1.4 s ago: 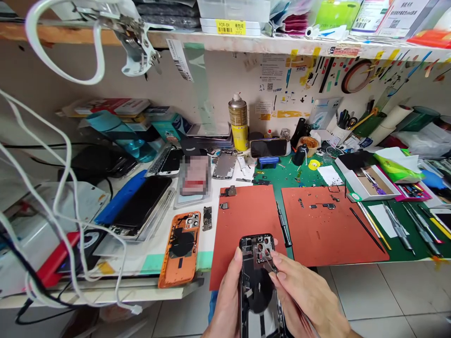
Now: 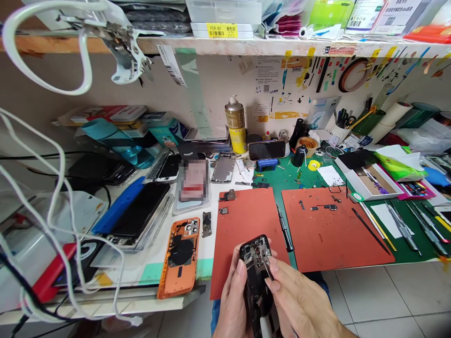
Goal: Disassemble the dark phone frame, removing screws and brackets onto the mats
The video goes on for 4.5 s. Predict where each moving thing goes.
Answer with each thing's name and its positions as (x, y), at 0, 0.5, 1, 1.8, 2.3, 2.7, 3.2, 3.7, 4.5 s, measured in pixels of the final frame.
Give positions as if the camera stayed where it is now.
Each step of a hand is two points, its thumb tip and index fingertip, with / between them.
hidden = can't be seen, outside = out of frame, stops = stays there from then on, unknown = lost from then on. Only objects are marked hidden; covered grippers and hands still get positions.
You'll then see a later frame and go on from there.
dark phone frame: (259, 289) (258, 292) (258, 289) (258, 287) (256, 283) (255, 281) (263, 283) (268, 284) (261, 275)
metal tweezers: (271, 274) hidden hidden hidden (324, 183) (322, 174) (351, 218) (351, 223) (304, 182)
left hand: (242, 259)/(255, 244) (237, 251)/(265, 243) (242, 248)/(267, 240) (246, 242)/(271, 238) (244, 243)/(266, 234) (241, 244)/(261, 233) (251, 242)/(271, 233) (259, 244)/(265, 226) (247, 246)/(258, 231)
right hand: (271, 305)/(272, 284) (285, 298)/(269, 286) (286, 296)/(273, 290) (294, 300)/(277, 294) (308, 180)/(309, 176) (306, 171)/(309, 170) (340, 226)/(334, 230) (321, 218)/(319, 226) (305, 186)/(305, 177)

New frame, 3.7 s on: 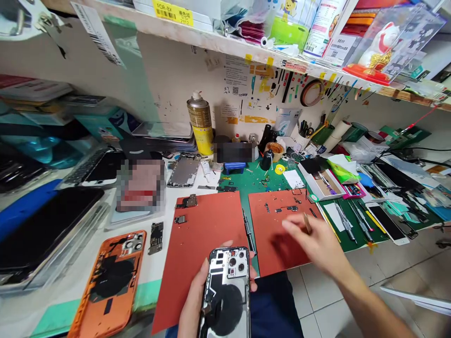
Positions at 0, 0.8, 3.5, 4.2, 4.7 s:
dark phone frame: (226, 300) (221, 290) (231, 308) stops
metal tweezers: (307, 223) (270, 186) hidden (268, 300) (266, 296)
left hand: (219, 256)/(229, 234) (206, 259)/(222, 241) (213, 261)/(227, 242) (217, 273)/(235, 250) (216, 270)/(237, 249)
right hand: (282, 221)/(281, 229) (272, 190)/(272, 182) unknown

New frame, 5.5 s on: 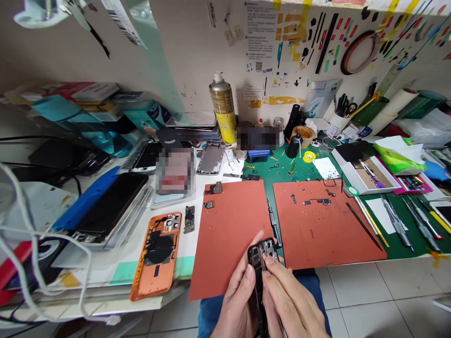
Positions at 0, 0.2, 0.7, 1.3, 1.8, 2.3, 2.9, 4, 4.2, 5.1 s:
dark phone frame: (262, 286) (263, 286) (253, 284) (247, 286) (248, 283) (246, 283) (248, 283) (244, 278) (245, 277) (246, 282)
metal tweezers: (276, 296) (283, 299) (302, 242) (296, 243) (296, 243) (296, 243) (296, 243) (296, 243) (296, 243) (295, 236)
small black dispenser bottle: (293, 146) (293, 146) (293, 146) (294, 146) (281, 231) (268, 234) (271, 235) (299, 152) (295, 145) (290, 150)
left hand: (245, 263)/(254, 237) (245, 259)/(252, 235) (241, 250)/(243, 230) (235, 243)/(250, 221) (229, 244)/(247, 230) (229, 244)/(251, 229) (230, 244)/(248, 229) (230, 241)/(248, 221) (230, 241)/(245, 221) (228, 241)/(248, 228)
right hand: (269, 289)/(261, 275) (275, 291)/(267, 279) (304, 245)/(292, 235) (290, 141)/(299, 138) (288, 239)/(276, 220) (273, 244)/(261, 228) (278, 243)/(264, 229) (292, 153)/(301, 142) (290, 144)/(298, 138) (300, 251)/(291, 250)

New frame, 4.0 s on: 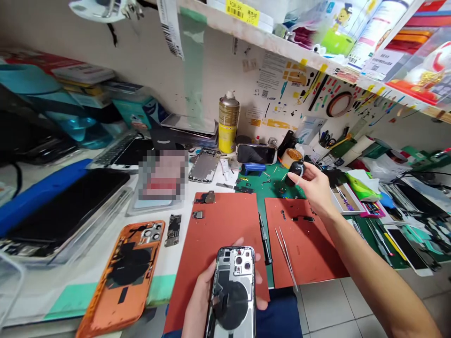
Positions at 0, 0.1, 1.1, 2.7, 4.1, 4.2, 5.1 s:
dark phone frame: (232, 300) (232, 299) (235, 304) (244, 310) (258, 299) (257, 299) (248, 319)
metal tweezers: (286, 256) (286, 256) (285, 252) (273, 336) hidden hidden outside
small black dispenser bottle: (295, 173) (289, 166) (284, 169) stops
left hand: (220, 257)/(238, 235) (219, 257)/(235, 236) (220, 257)/(238, 242) (215, 317)/(233, 260) (223, 317)/(225, 261) (220, 319)/(223, 261) (211, 310)/(229, 261)
right hand: (288, 172)/(294, 164) (284, 164)/(290, 160) (289, 268)/(280, 268) (250, 317)/(243, 302) unknown

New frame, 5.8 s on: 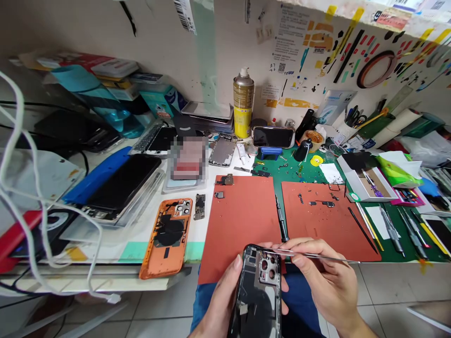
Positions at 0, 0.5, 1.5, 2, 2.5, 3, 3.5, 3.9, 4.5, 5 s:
dark phone frame: (258, 299) (256, 301) (256, 303) (253, 299) (249, 297) (247, 281) (249, 273) (249, 273) (248, 274) (256, 276)
metal tweezers: (314, 256) (320, 254) (309, 240) (305, 234) (303, 222) (312, 163) (296, 164) (298, 165) (310, 159) (430, 249)
left hand: (240, 251)/(270, 244) (250, 249)/(273, 259) (257, 252)/(268, 259) (255, 244)/(275, 263) (253, 243)/(276, 246) (251, 240)/(269, 242) (247, 241)/(266, 246) (248, 240)/(268, 246) (245, 241)/(263, 245) (260, 241)/(264, 219)
right hand: (298, 254)/(292, 256) (302, 262)/(294, 258) (294, 249)/(287, 252) (293, 239)/(291, 244) (297, 221)/(294, 227) (297, 165)/(304, 170) (287, 170)/(292, 172) (285, 169)/(293, 171) (297, 159)/(302, 166) (427, 240)/(404, 231)

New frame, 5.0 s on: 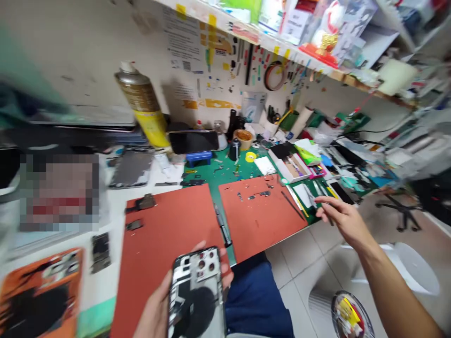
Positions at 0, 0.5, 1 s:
dark phone frame: (196, 302) (215, 309) (207, 321)
metal tweezers: (326, 209) (309, 196) (304, 200)
right hand: (324, 203)/(316, 200) (309, 206)/(307, 210) (293, 222)/(288, 220)

